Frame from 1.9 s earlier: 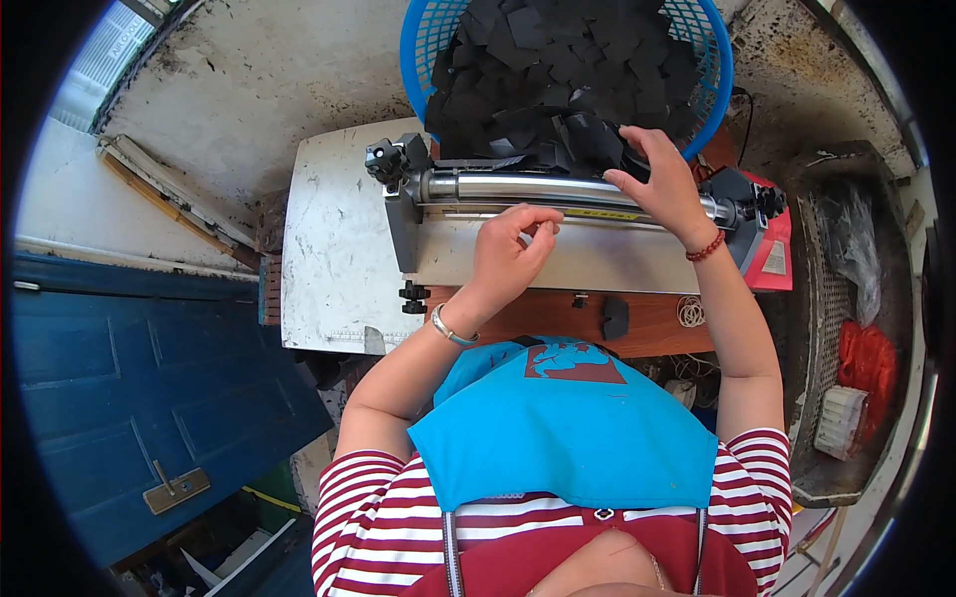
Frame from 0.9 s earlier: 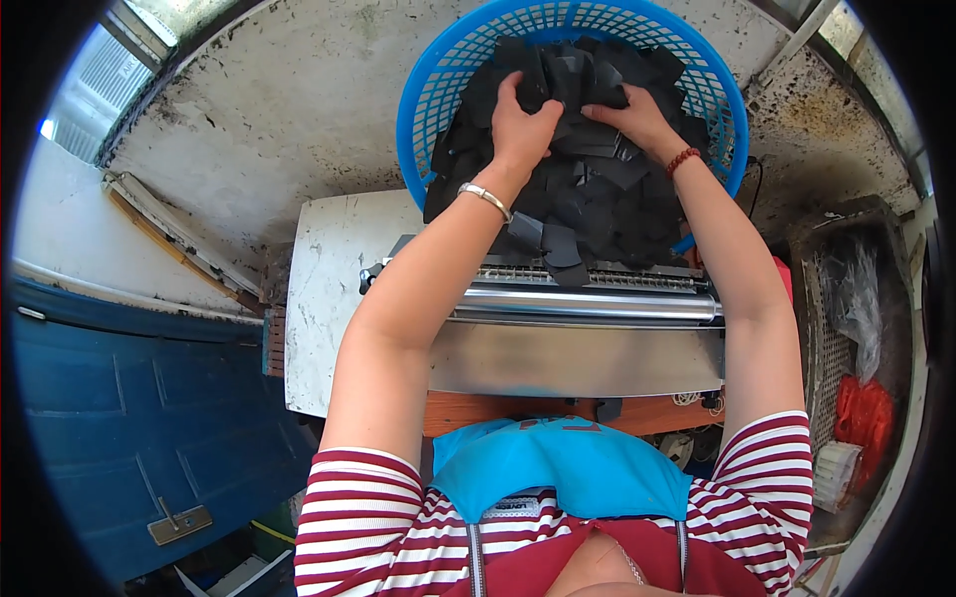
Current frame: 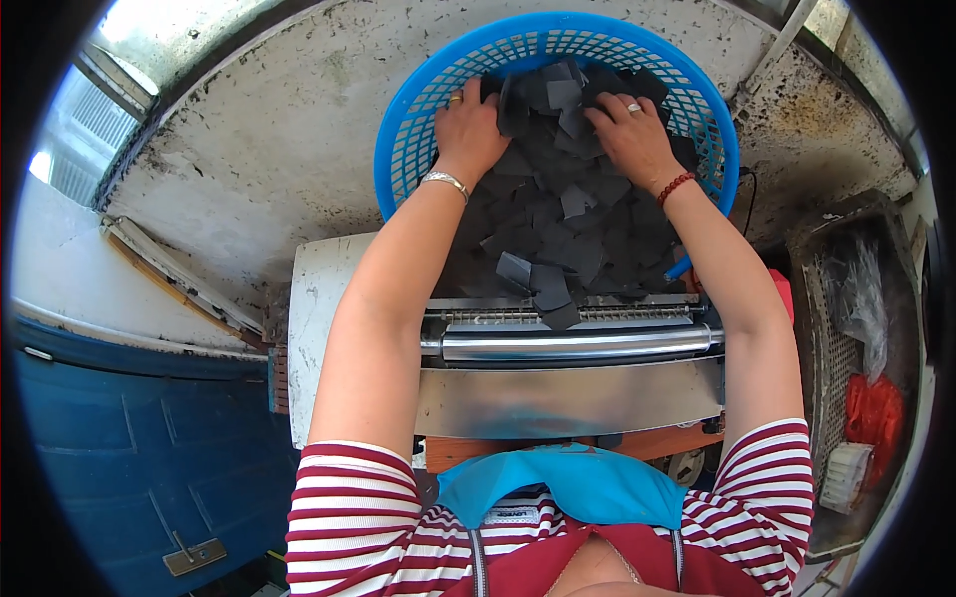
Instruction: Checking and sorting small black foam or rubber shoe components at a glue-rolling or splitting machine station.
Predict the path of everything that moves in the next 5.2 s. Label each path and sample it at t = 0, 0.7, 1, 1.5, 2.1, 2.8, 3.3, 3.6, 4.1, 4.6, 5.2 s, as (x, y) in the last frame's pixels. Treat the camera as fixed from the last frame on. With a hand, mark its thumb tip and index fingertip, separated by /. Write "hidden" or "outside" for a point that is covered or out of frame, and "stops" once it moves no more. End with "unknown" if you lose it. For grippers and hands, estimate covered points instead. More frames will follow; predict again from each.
stack of black square pieces: (609, 440) (609, 440) (609, 440) (609, 440) (609, 440) (609, 440) (609, 440) (610, 429) (593, 438) (620, 470) (616, 494)
left hand: (508, 129)/(494, 100) (502, 125)/(480, 121) (512, 127)/(497, 124) (482, 140)/(450, 157) (533, 197)/(535, 172) (516, 139)/(522, 113) (618, 246)/(620, 238) (605, 516)/(618, 506) (576, 439)/(576, 432) (608, 466)/(604, 462) (617, 479)/(622, 467)
right hand: (606, 132)/(592, 111) (618, 155)/(603, 130) (541, 137)/(520, 116) (546, 136)/(526, 118) (569, 148)/(547, 128) (674, 399)/(671, 388) (624, 437)/(630, 426) (603, 433)/(623, 419) (587, 444)/(600, 428) (615, 470)/(615, 460) (624, 483)/(613, 472)

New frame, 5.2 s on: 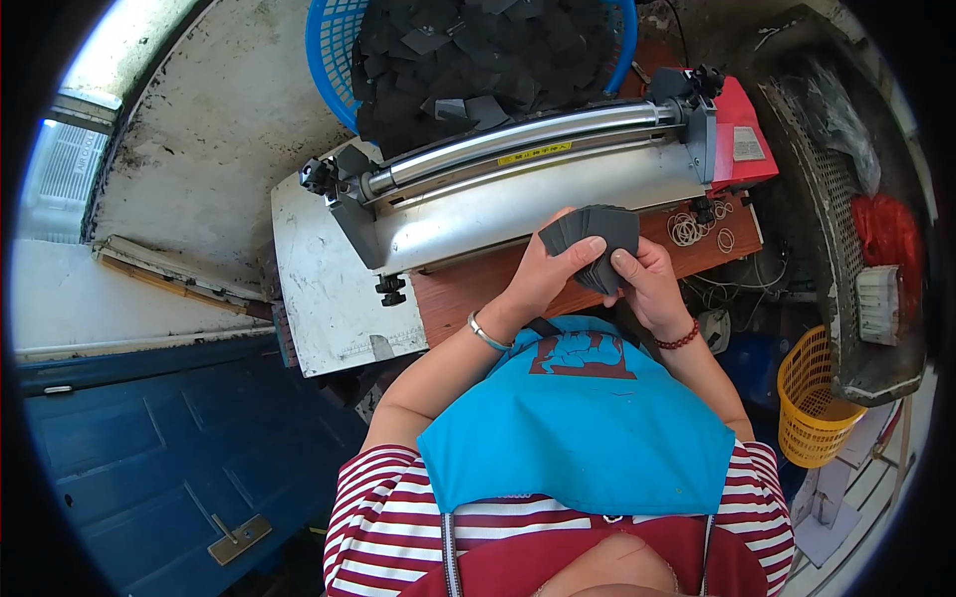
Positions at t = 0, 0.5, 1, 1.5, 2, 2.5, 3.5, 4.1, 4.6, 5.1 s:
stack of black square pieces: (595, 240) (563, 216) (500, 205) (484, 192) (464, 194) (479, 184) (480, 185) (482, 184) (478, 182) (473, 189)
left hand: (597, 241)/(603, 235) (566, 211)/(578, 209) (504, 206)/(522, 201) (482, 190)/(504, 187) (465, 193)/(483, 184) (479, 185)/(500, 181) (479, 188)/(498, 186) stops
right hand: (612, 254)/(598, 249) (594, 228)/(595, 223) (578, 197)/(588, 218) (533, 189)/(550, 213) (553, 194)/(571, 214) (538, 190)/(553, 209) (559, 175)/(577, 196) (551, 178)/(575, 196) (551, 178)/(573, 194) (548, 187)/(567, 204)

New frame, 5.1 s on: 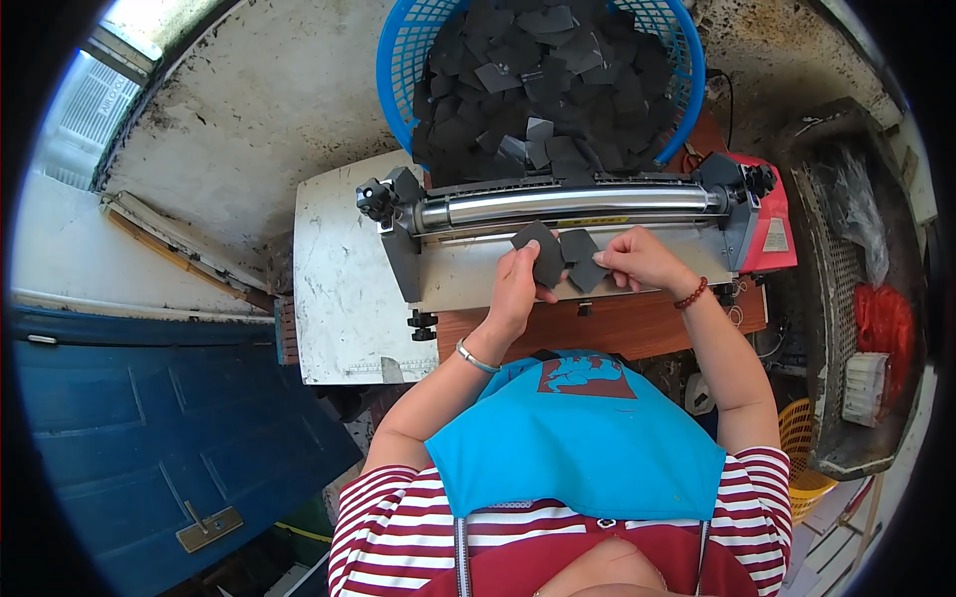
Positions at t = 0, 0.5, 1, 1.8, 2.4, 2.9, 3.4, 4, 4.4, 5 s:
stack of black square pieces: (539, 252) (582, 252) hidden hidden hidden hidden hidden hidden hidden hidden
clear plastic bag: (851, 206) (851, 206) (851, 206) (851, 206) (869, 221) (866, 210) (855, 206) (870, 198) (850, 194) (867, 217)
left hand: (530, 243)/(555, 247) (551, 246)/(565, 248) (587, 312)/(600, 308) (725, 362)/(726, 358) (781, 343)/(780, 340) (865, 287)/(866, 283) (831, 221)/(825, 207) (856, 155)/(851, 146) (868, 246)/(872, 248) (855, 217)/(845, 183)
right hand: (596, 253)/(609, 273) (593, 252)/(604, 274) (673, 256)/(667, 269) (739, 392)/(730, 397) (874, 273)/(879, 274) (842, 243)/(843, 226) (838, 247)/(832, 238) (864, 213)/(861, 204) (821, 186)/(823, 161) (851, 206)/(842, 202)

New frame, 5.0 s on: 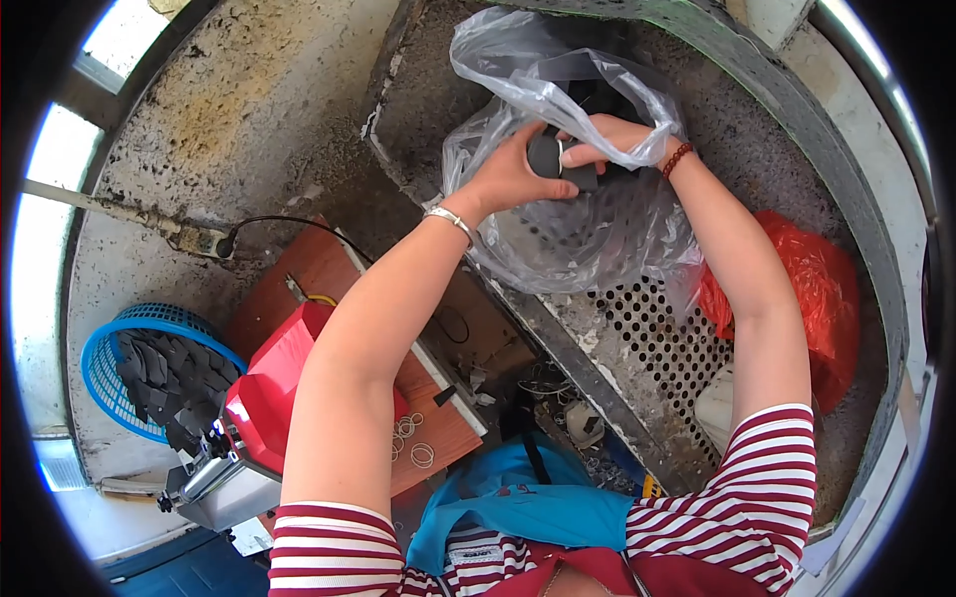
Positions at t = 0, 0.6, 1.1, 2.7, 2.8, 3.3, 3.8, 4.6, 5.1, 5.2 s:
bundle of black pieces: (559, 160) (582, 226) (586, 246) (589, 378) (524, 484) (376, 554) (357, 563) (357, 514) (335, 526) (330, 526)
pair of banded black bundles: hidden (580, 151) (569, 177) (673, 214) (642, 290) (441, 461) (424, 449) (409, 448) (409, 441) (393, 458)
white rubber band: (560, 158) (570, 204) (577, 242) (593, 366) (536, 459) (406, 526) (388, 538) (382, 485) (365, 501) (360, 502)
left hand: (571, 186)/(538, 128) (557, 237)/(576, 198) (580, 269)/(567, 230) (571, 364)/(574, 344) (527, 457)/(530, 433) (390, 530)/(390, 513) (372, 541)/(374, 527) (363, 492)/(375, 486) (345, 505)/(359, 503) (342, 506)/(356, 504)
right hand: (563, 165)/(565, 156) (612, 190)/(614, 139) (571, 158)/(571, 117) (659, 183)/(663, 162) (616, 273)/(624, 213) (435, 455)/(437, 413) (420, 441)/(452, 411) (421, 464)/(452, 437) (415, 460)/(448, 445) (403, 479)/(428, 464)

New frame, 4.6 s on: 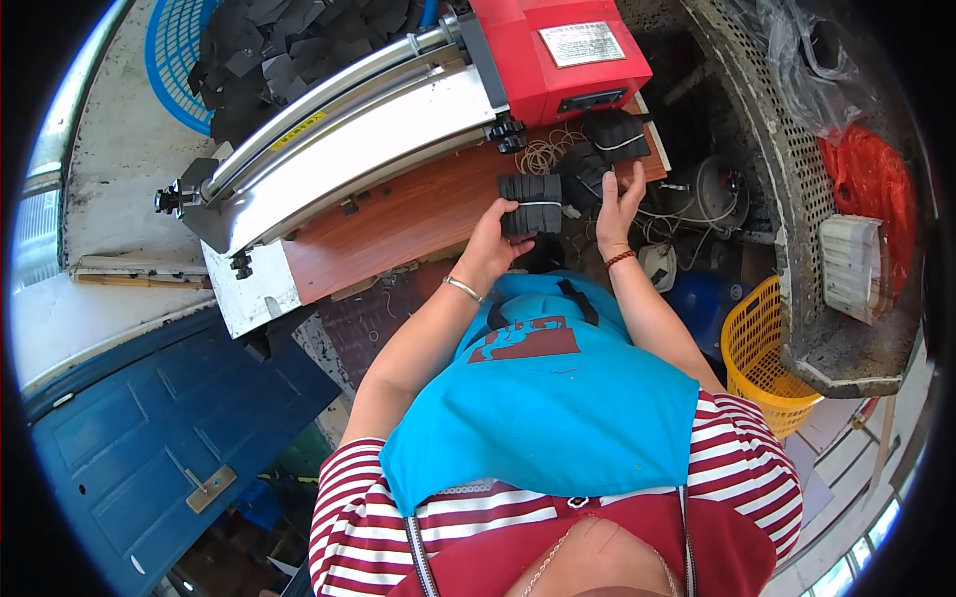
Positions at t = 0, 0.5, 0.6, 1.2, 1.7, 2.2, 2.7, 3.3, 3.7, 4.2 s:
bundle of black pieces: (530, 206) (482, 228) (474, 227) (457, 224) (453, 227) (465, 255) (478, 263) (457, 198) (413, 195) (413, 195)
white rubber band: (536, 204) (498, 226) (491, 226) (472, 221) (466, 224) (492, 226) (515, 180) (492, 203) stops
handful of loose black pieces: hidden hidden hidden hidden hidden hidden hidden hidden (332, 87) (338, 66)
left hand: (511, 206)/(521, 207) (467, 228)/(485, 231) (462, 229)/(480, 232) (469, 234)/(474, 216) (460, 235)/(480, 232) (467, 273)/(494, 266) (475, 270)/(500, 269) (481, 210)/(462, 200) (393, 256)/(405, 237) (259, 104)/(259, 89)
right hand: (608, 180)/(638, 168) (592, 180)/(623, 181) (580, 192)/(607, 188) (491, 243)/(495, 224) (489, 223)/(496, 234) (493, 203)/(495, 208) (514, 184)/(520, 189) (434, 126)/(425, 115) (322, 64)/(343, 40) (329, 76)/(347, 38)

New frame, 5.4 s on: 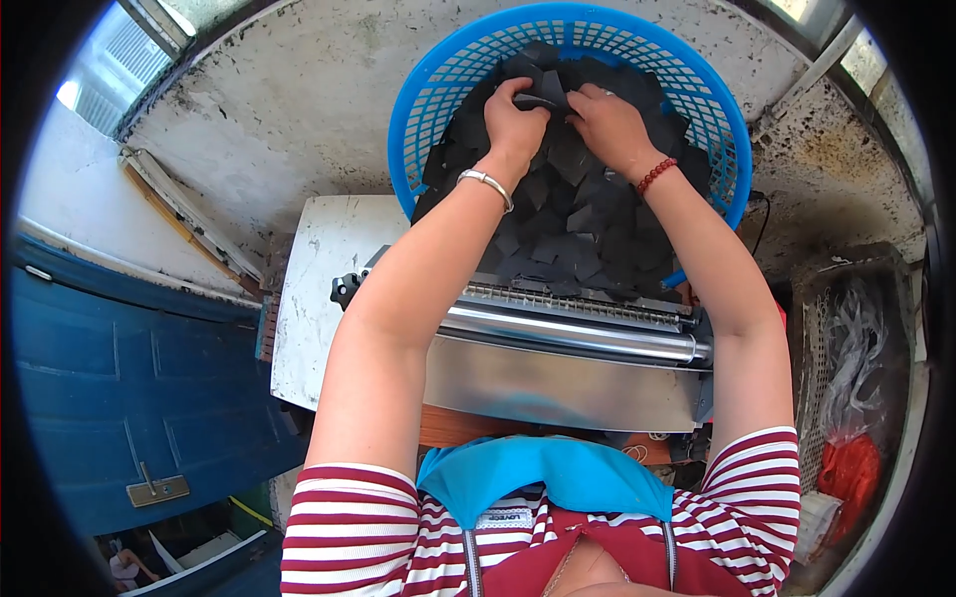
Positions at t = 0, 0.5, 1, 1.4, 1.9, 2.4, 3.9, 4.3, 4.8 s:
left hand: (541, 113)/(530, 86) (488, 107)/(478, 85) (477, 117)/(468, 74) (490, 153)/(514, 121) (532, 152)/(562, 120) (537, 186)/(550, 178) (546, 91)/(537, 50) (566, 111)/(553, 55) (533, 113)/(533, 90)
right hand: (571, 124)/(569, 110) (567, 98)/(571, 65) (573, 88)/(578, 70) (589, 95)/(590, 81) (613, 117)/(609, 92) (617, 185)/(615, 172) (653, 466)/(657, 456) (637, 469)/(640, 459) (630, 474)/(632, 465)

